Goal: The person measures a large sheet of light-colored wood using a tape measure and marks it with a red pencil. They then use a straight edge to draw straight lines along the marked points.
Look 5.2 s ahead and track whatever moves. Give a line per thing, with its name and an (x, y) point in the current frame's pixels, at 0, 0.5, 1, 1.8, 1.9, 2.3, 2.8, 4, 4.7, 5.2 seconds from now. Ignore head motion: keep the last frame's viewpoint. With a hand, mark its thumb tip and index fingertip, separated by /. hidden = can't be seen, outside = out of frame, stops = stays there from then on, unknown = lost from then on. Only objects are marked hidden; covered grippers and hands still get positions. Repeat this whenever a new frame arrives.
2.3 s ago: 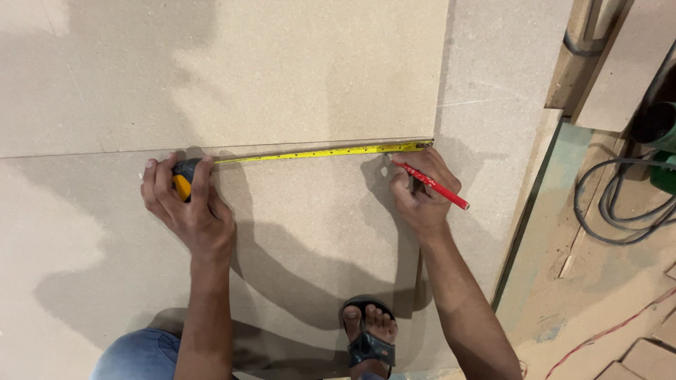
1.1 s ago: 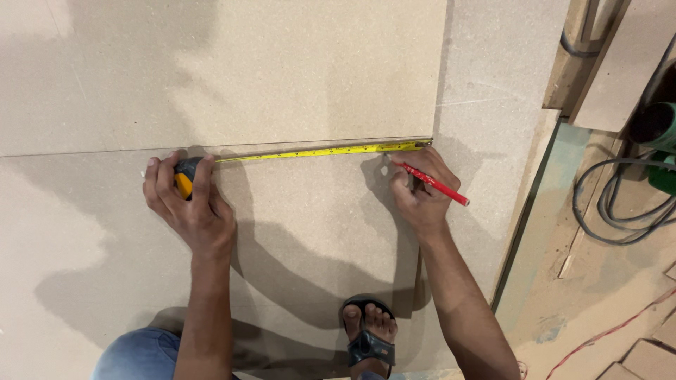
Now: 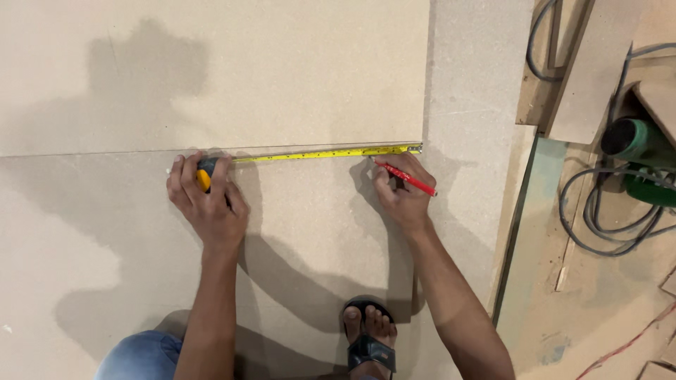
yellow and black tape measure: (207, 174) (205, 171) (202, 168) (201, 167) (200, 163) (169, 190) (75, 243) (49, 168) stops
red pencil: (405, 176) (410, 177) (411, 177) (409, 175) (414, 174) (487, 253) (481, 305) (529, 361) (325, 364) (339, 360)
long green straight-edge strip: (531, 237) (531, 237) (531, 237) (531, 237) (531, 237) (531, 237) (488, 248) (448, 238) (274, 252) (299, 229)
left hand: (222, 184)/(228, 162) (222, 178)/(228, 158) (221, 175)/(226, 157) (219, 172)/(224, 151) (218, 172)/(224, 150) (187, 207)/(179, 190) (89, 270)/(48, 259) (124, 185)/(140, 167) (262, 158)/(245, 116) (275, 160)/(267, 113)
right hand: (382, 170)/(380, 160) (385, 167)/(384, 157) (387, 170)/(385, 159) (385, 166)/(382, 155) (390, 166)/(387, 155) (481, 233)/(480, 221) (464, 298)/(495, 290) (456, 366)/(522, 331) (288, 360)/(338, 336) (323, 345)/(343, 332)

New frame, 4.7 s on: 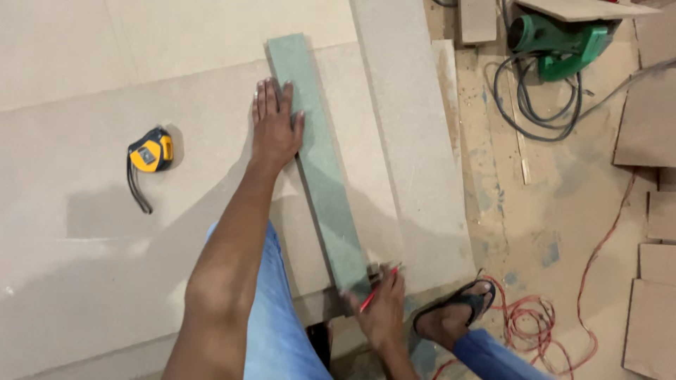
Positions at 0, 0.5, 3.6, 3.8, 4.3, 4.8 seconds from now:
red pencil: (377, 290) (389, 299) (410, 293) (409, 305) (403, 314) (403, 312)
long green straight-edge strip: (320, 174) (335, 155) (367, 167) (356, 156) (348, 156) (347, 162)
left hand: (300, 113)/(286, 82) (311, 109)/(302, 71) (342, 113)/(333, 89) (340, 119)/(331, 83) (339, 120)/(329, 83) (339, 124)/(328, 88)
right hand: (343, 291)/(385, 264) (373, 286)/(389, 274) (402, 279)/(403, 272) (400, 290)/(401, 282) (393, 299)/(394, 292) (395, 296)/(394, 292)

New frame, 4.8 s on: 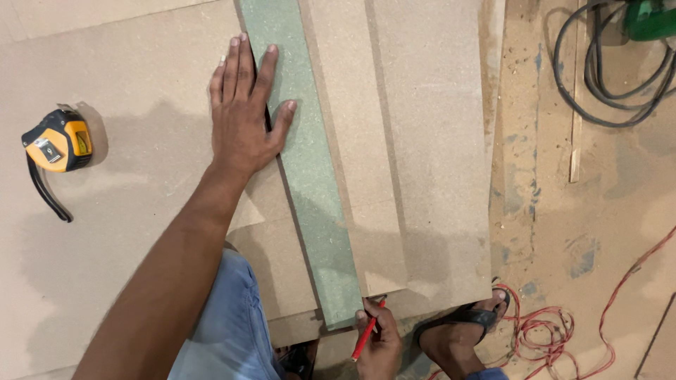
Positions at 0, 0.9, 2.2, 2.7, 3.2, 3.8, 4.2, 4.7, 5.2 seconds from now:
red pencil: (368, 330) (368, 323) (370, 318) (371, 312) (436, 323) (383, 20) outside outside outside
long green straight-edge strip: (303, 156) (318, 154) (329, 163) (330, 157) (330, 149) (320, 106) (319, 102) (317, 105) (316, 107)
left hand: (295, 101)/(275, 48) (330, 76)/(277, 24) unknown
right hand: (361, 311)/(362, 303) (361, 306)/(364, 298) (365, 296)/(370, 284) (366, 293)/(371, 280) (426, 295)/(431, 270) (376, 19)/(371, 8) outside outside outside

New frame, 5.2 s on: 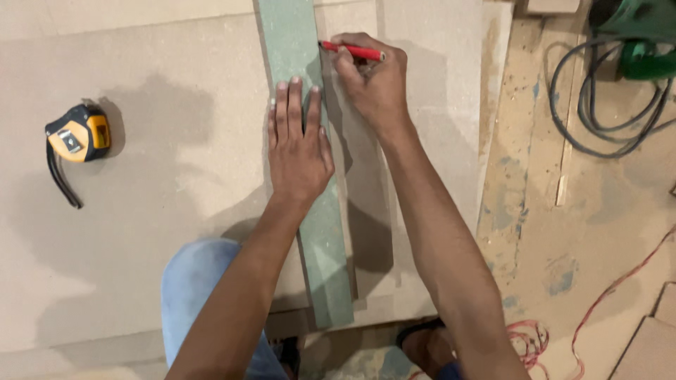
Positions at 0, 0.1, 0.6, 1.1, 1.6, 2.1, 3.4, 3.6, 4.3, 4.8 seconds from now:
red pencil: (353, 50) (355, 79) (366, 245) (373, 305) (375, 306) (344, 91) (388, 307) (379, 291) (400, 296) (396, 297)
long green straight-edge strip: (309, 153) (311, 151) (316, 163) (319, 163) (321, 163) (301, 152) (307, 171) (309, 161) (337, 160) (335, 157)
left hand: (319, 133)/(313, 88) (320, 131)/(314, 86) (319, 118)/(311, 81) (319, 116)/(310, 88) (320, 117)/(311, 88) (313, 131)/(307, 86) (309, 121)/(304, 80) (317, 121)/(308, 80) (323, 116)/(313, 70) (315, 114)/(311, 70)
right hand: (343, 53)/(336, 44) (346, 79)/(338, 70) (359, 248)/(356, 236) (367, 305)/(365, 289) (368, 306)/(363, 292) (337, 92)/(333, 75) (381, 310)/(379, 304) (376, 301)/(374, 291) (386, 299)/(383, 290) (387, 297)/(382, 288)

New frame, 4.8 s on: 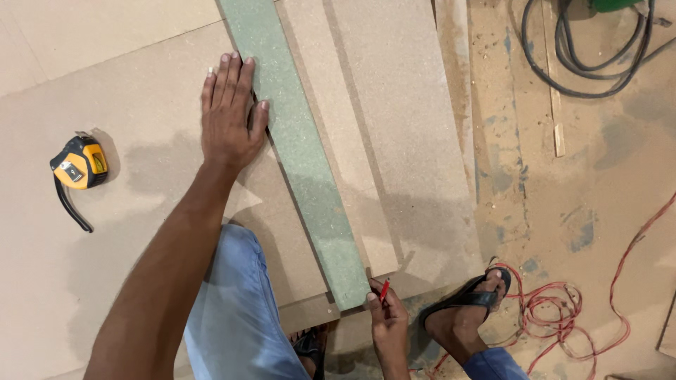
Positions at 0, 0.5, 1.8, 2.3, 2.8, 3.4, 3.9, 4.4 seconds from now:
red pencil: (384, 291) (380, 292) (396, 290) (396, 289) (387, 278) (370, 274) (384, 286) (379, 287)
long green straight-edge strip: (296, 146) (294, 145) (320, 155) (320, 155) (312, 153) (293, 134) (294, 146) (297, 86)
right hand: (372, 291)/(371, 283) (367, 293)/(367, 284) (380, 292)/(382, 278) (381, 291)/(384, 277) (372, 283)/(374, 271) (359, 277)/(359, 266) (370, 274)/(372, 261) (347, 189)/(353, 175)

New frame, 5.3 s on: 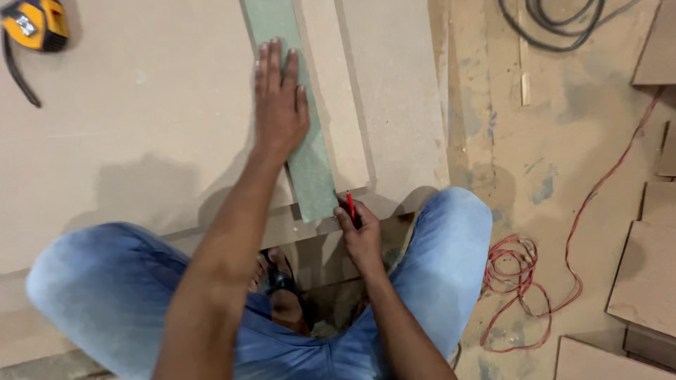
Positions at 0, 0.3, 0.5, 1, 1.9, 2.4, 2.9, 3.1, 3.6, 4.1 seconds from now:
red pencil: (351, 207) (363, 158) (366, 156) (368, 152) (355, 147) (356, 144) (385, 66) (371, 29) outside (369, 123)
long green straight-edge strip: (287, 84) (299, 27) (297, 25) (300, 24) outside outside outside outside outside outside
left hand: (299, 89)/(293, 51) (302, 73)/(292, 22) (302, 74)/(288, 23) (301, 64)/(288, 19) outside outside outside outside outside outside
right hand: (340, 211)/(340, 201) (348, 160)/(351, 144) (350, 157)/(354, 144) (352, 149)/(355, 138) (344, 153)/(345, 141) (343, 148)/(344, 137) (382, 63)/(374, 60) (365, 25)/(360, 19) outside (360, 126)/(350, 116)

